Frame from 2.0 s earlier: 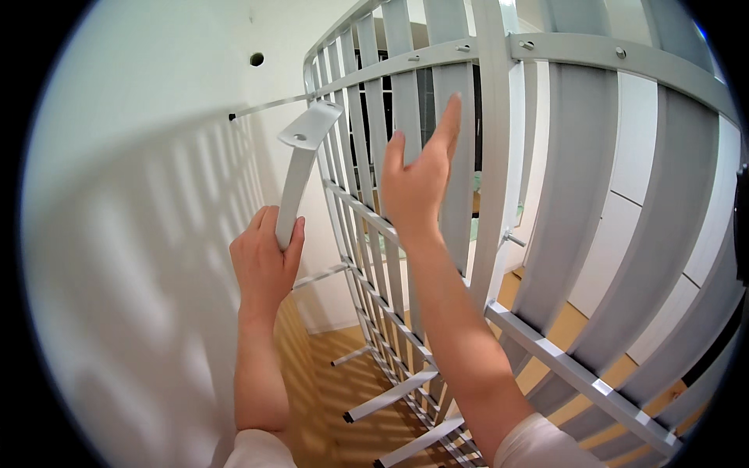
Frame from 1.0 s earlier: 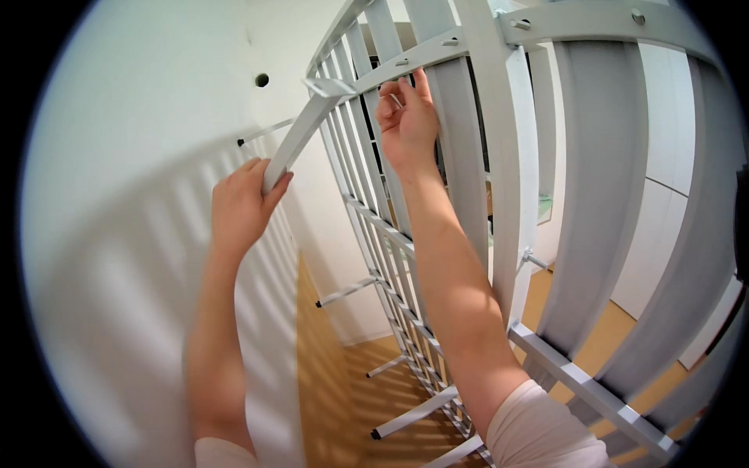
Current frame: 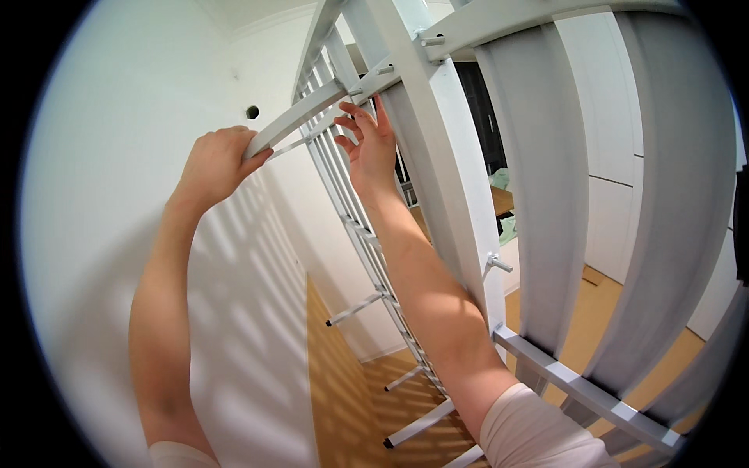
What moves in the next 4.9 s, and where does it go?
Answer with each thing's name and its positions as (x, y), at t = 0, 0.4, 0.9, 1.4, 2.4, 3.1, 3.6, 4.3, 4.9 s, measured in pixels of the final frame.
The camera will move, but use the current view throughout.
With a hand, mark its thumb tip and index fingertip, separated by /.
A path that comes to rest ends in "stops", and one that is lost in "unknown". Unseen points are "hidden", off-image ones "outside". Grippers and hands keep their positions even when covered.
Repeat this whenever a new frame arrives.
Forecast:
white metal bed leg with black foot: (281, 126) (276, 118) (275, 112) (282, 109) (284, 114) (287, 115) (291, 120) (290, 120) (293, 126)
left hand: (265, 149)/(244, 158) (257, 139)/(232, 149) (251, 134)/(231, 139) (257, 128)/(238, 132) (258, 135)/(236, 139) (268, 136)/(237, 143) (273, 136)/(242, 146) (265, 140)/(239, 149) (275, 146)/(246, 154)
right hand: (361, 113)/(373, 90) (360, 112)/(373, 90) (361, 111)/(374, 91) (362, 112)/(378, 90) (360, 108)/(369, 88) (349, 113)/(371, 93) (384, 133)/(415, 104) (352, 96)/(359, 90) (364, 90)/(360, 86)

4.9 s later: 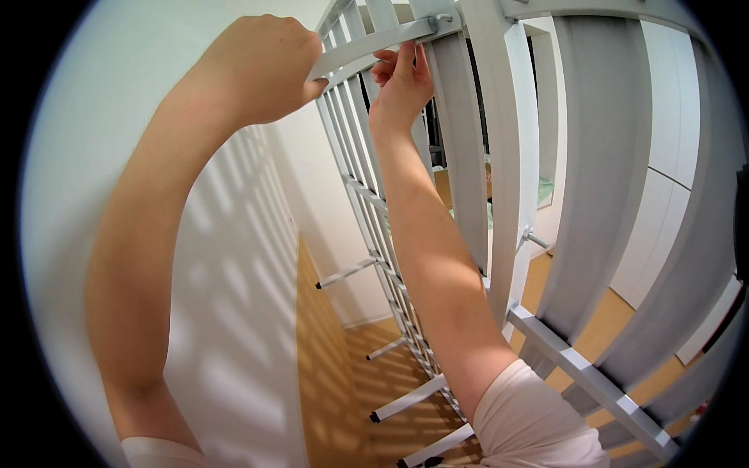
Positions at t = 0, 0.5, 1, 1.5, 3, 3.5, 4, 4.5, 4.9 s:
white metal bed leg with black foot: (330, 60) (323, 36) (366, 31) (298, 49) (192, 85) (290, 51) stops
small metal nut: hidden hidden hidden hidden (349, 340) (327, 171) hidden hidden hidden
left hand: (305, 80)/(271, 84) (287, 56)/(264, 51) (322, 10)/(294, 15) (355, 377)/(357, 377) (340, 344)/(351, 337) (318, 168)/(326, 165) (375, 40)/(378, 38) (379, 41)/(378, 42) (391, 42)/(377, 42)
right hand: (408, 39)/(401, 36) (405, 30)/(397, 45) (395, 32)/(389, 49) (407, 33)/(400, 51) (411, 22)/(404, 41) (404, 34)/(400, 48) (401, 36)/(395, 41) stops

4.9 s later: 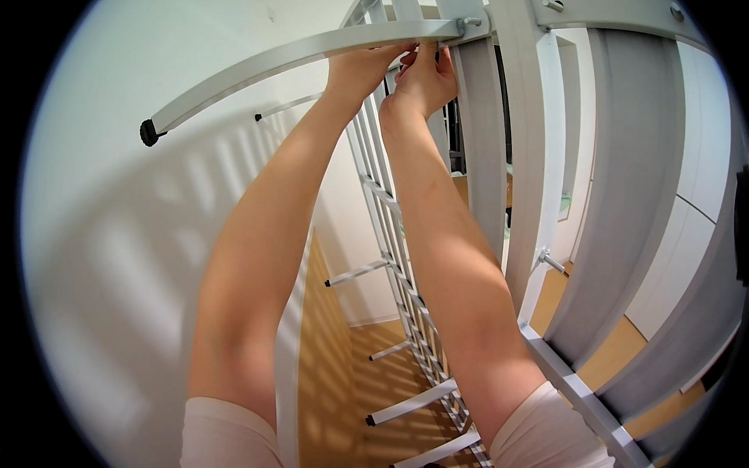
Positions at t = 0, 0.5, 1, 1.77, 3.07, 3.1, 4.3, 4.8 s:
left hand: (415, 44)/(401, 43) (419, 40)/(404, 45) (413, 36)/(400, 46) (414, 49)/(397, 48) (417, 52)/(404, 43) (417, 53)/(404, 44) (407, 42)/(406, 38) (394, 43)/(395, 40)

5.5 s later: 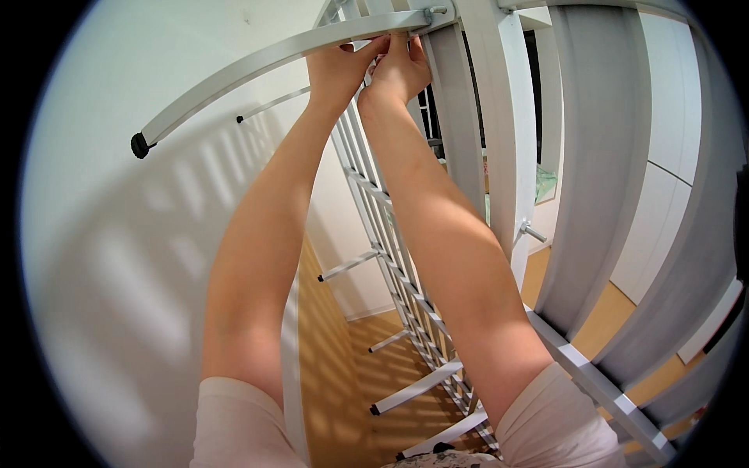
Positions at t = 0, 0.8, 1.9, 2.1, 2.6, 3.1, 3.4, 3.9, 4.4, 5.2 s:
left hand: (387, 43)/(376, 37) (369, 34)/(362, 26) (361, 42)/(360, 56) (359, 30)/(353, 48) (388, 25)/(381, 31) (391, 33)/(385, 33) (392, 36)/(382, 45) (379, 36)/(379, 39) (371, 37)/(376, 35) (386, 46)/(386, 46)

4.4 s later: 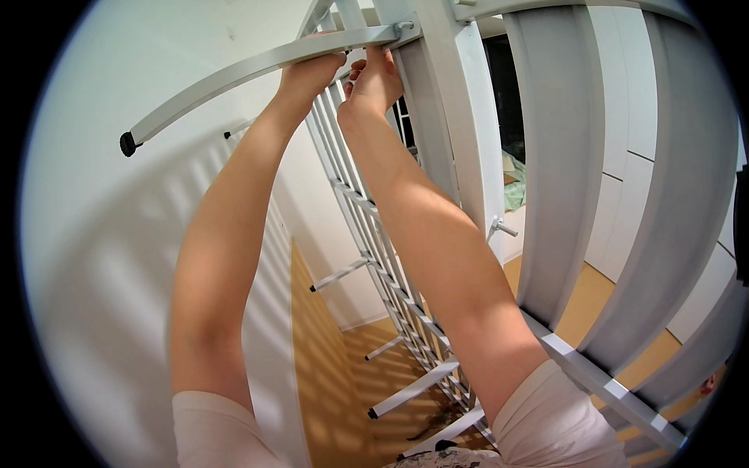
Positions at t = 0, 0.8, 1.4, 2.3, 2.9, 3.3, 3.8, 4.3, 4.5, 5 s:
white metal bed leg with black foot: (264, 62) (263, 60) (259, 68) (260, 74) (265, 76) (248, 80) stops
small metal nut: hidden hidden hidden hidden hidden hidden hidden (410, 374) (395, 371) (333, 158)
left hand: (343, 51)/(348, 49) (358, 59)/(358, 58) (360, 61)/(358, 57) (363, 59)/(361, 46) (367, 59)/(360, 35) (283, 155)/(323, 157) (365, 359)/(397, 357) (409, 383)/(406, 371) (397, 375)/(389, 363) (331, 171)/(325, 153)
right hand: (368, 39)/(372, 42) (367, 39)/(369, 44) (367, 38)/(368, 44) (368, 41)/(370, 45) (371, 44)/(374, 42) (341, 146)/(342, 134) (395, 387)/(390, 380) (417, 377)/(414, 368) (406, 371)/(400, 363) (404, 186)/(423, 119)

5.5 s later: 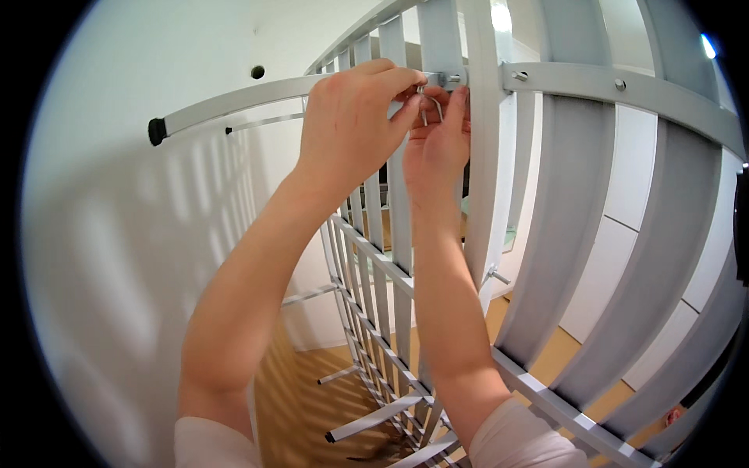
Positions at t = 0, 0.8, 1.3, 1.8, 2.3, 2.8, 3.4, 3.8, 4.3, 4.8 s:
small metal nut: (420, 89) (441, 77) (440, 72) (439, 77) (442, 76) (446, 79) (440, 74) (442, 79) (457, 80) (462, 81)
left hand: (412, 97)/(414, 85) (436, 82)/(437, 68) (434, 77)/(441, 66) (435, 80)/(440, 70) (435, 80)/(432, 70) (440, 82)/(446, 74) (434, 79)/(439, 66) (433, 81)/(441, 74) (428, 76)/(458, 31) (429, 70)/(447, 27)
right hand: (464, 88)/(449, 89) (453, 88)/(437, 87) (451, 87)/(433, 87) (450, 88)/(430, 85) (450, 88)/(431, 85) (451, 87)/(430, 87) (450, 88)/(431, 86) (451, 87)/(430, 89) (450, 89)/(431, 87) (439, 100)/(425, 104)

